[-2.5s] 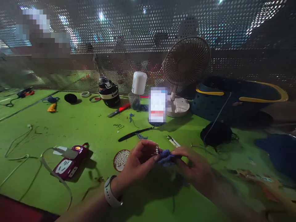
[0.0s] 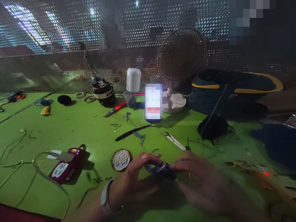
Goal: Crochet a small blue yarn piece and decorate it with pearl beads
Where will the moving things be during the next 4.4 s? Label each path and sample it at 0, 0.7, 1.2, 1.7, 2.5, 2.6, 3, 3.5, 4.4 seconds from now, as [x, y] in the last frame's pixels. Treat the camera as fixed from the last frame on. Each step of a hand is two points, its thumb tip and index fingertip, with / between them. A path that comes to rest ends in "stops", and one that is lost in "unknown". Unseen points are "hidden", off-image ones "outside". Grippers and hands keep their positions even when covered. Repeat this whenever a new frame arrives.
blue crocheted flower: [163, 171] [163, 167] [164, 163] [164, 165] [165, 167] [165, 167] [164, 170] [165, 168] [167, 172]
pearl bead loop: [163, 166] [164, 163] [167, 163] [163, 161] [164, 163] [164, 164] [166, 168] stops
left hand: [156, 182]/[153, 160] [159, 180]/[154, 154] [154, 151]/[153, 143] [161, 160]/[164, 153] [166, 183]/[168, 164] [165, 182]/[168, 164] [163, 178]/[169, 163] [162, 188]/[167, 160] [158, 178]/[165, 181]
right hand: [180, 179]/[173, 170] [176, 171]/[172, 173] [177, 174]/[171, 173] [176, 174]/[170, 175] [176, 168]/[174, 167] [176, 169]/[174, 168] [176, 170]/[173, 173] [177, 167]/[176, 170] [179, 170]/[177, 171]

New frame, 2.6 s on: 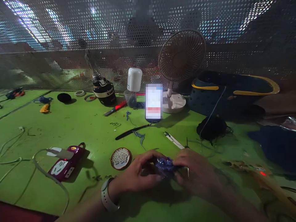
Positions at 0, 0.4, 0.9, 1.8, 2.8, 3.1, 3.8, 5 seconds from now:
blue crocheted flower: [164, 166] [164, 168] [165, 167] [167, 171] [171, 173] [168, 166] [167, 167] [162, 164]
pearl bead loop: [163, 162] [166, 166] [167, 166] [168, 167] [167, 164] [165, 159] [165, 163] hidden
left hand: [165, 180]/[167, 162] [162, 177]/[168, 162] [161, 186]/[167, 158] [158, 176]/[165, 179] [161, 180]/[166, 181] [159, 176]/[164, 178] [159, 175]/[165, 181] [159, 166]/[160, 157]
right hand: [176, 168]/[173, 166] [175, 168]/[173, 171] [176, 166]/[175, 168] [178, 168]/[176, 169] [194, 148]/[194, 151] [180, 146]/[186, 158] [170, 169]/[173, 175] [166, 165]/[164, 171]

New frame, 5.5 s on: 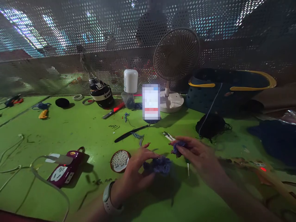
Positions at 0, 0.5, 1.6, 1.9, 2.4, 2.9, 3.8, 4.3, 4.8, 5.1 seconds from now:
blue crocheted flower: [160, 165] [159, 165] [160, 166] [160, 161] [159, 157] [160, 161] [168, 167] [165, 168] stops
small blue crocheted leaf: [177, 147] [174, 160] [174, 165] [172, 156] [169, 151] [172, 150] [171, 161] [170, 161] stops
left hand: [156, 169]/[159, 157] [156, 168]/[157, 156] [156, 168]/[161, 161] [160, 168]/[158, 160] [161, 168]/[157, 157] [162, 170]/[157, 159] [158, 174]/[170, 172] [162, 182]/[166, 163] [165, 180]/[164, 166] [162, 178]/[164, 162]
right hand: [177, 147]/[172, 141] [175, 162]/[174, 159] [175, 168]/[173, 166] [175, 160]/[172, 153] [171, 153]/[168, 153] [173, 155]/[171, 152] [178, 161]/[170, 164] [180, 165]/[173, 166] [186, 151]/[182, 144] [171, 157]/[170, 159]

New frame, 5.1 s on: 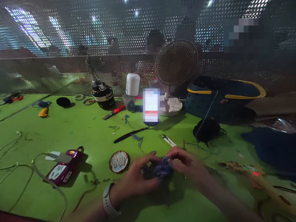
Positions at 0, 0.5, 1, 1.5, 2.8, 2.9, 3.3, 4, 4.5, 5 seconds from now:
small blue crocheted leaf: [166, 162] [170, 156] [171, 170] [172, 168] [173, 170] [172, 170] [168, 156] [167, 164] [168, 179] [169, 177]
left hand: [160, 178]/[162, 163] [159, 174]/[159, 153] [155, 167]/[156, 159] [158, 172]/[163, 165] [157, 176]/[163, 168] [158, 176]/[162, 168] [162, 174]/[158, 162] [156, 169]/[160, 162] [154, 171]/[160, 170] [152, 171]/[161, 169]
right hand: [169, 158]/[168, 160] [172, 156]/[171, 155] [179, 170]/[172, 169] [174, 172]/[171, 168] [174, 173]/[172, 170] [175, 176]/[170, 167] [165, 172]/[163, 153] [170, 169]/[164, 154] [176, 180]/[167, 175] unknown

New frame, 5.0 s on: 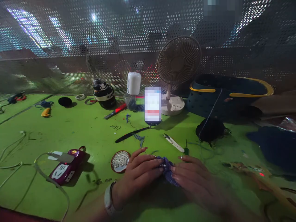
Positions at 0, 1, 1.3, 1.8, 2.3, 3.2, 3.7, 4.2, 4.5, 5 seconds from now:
blue crocheted flower: [166, 168] [162, 163] [163, 163] [166, 166] [167, 168] [154, 153] [164, 175] [164, 174] [164, 174] [153, 151]
small blue crocheted leaf: [171, 178] [169, 169] [169, 169] [172, 172] [173, 177] [161, 157] [172, 188] [171, 187] [171, 186] hidden
pearl bead loop: [164, 165] [159, 161] [158, 160] [161, 162] [163, 162] [169, 161] [174, 165] [169, 161] [171, 158] [166, 163]
left hand: [154, 171]/[163, 170] [155, 167]/[162, 168] [154, 168]/[161, 167] [157, 168]/[164, 169] [156, 171]/[165, 173] [155, 163]/[151, 153] [157, 178]/[166, 175] [157, 176]/[167, 173] [159, 180]/[165, 173] [154, 160]/[150, 151]

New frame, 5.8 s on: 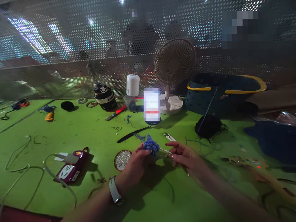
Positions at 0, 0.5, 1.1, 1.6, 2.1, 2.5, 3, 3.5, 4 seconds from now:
blue crocheted flower: [151, 146] [152, 148] [160, 164] [163, 163] [164, 164] [165, 165] stops
left hand: [151, 152]/[151, 147] [153, 153]/[149, 146] [160, 170]/[163, 156] [158, 168]/[164, 157] [159, 169]/[164, 159] [162, 172]/[165, 162] [161, 174]/[162, 162] [159, 172]/[161, 163] [158, 170]/[161, 165]
right hand: [169, 156]/[166, 147] [170, 154]/[167, 147] [172, 164]/[169, 161] [173, 166]/[169, 163] [174, 170]/[167, 167] [173, 172]/[168, 167] [174, 177]/[170, 159] [185, 151]/[186, 161] [178, 157]/[176, 151]

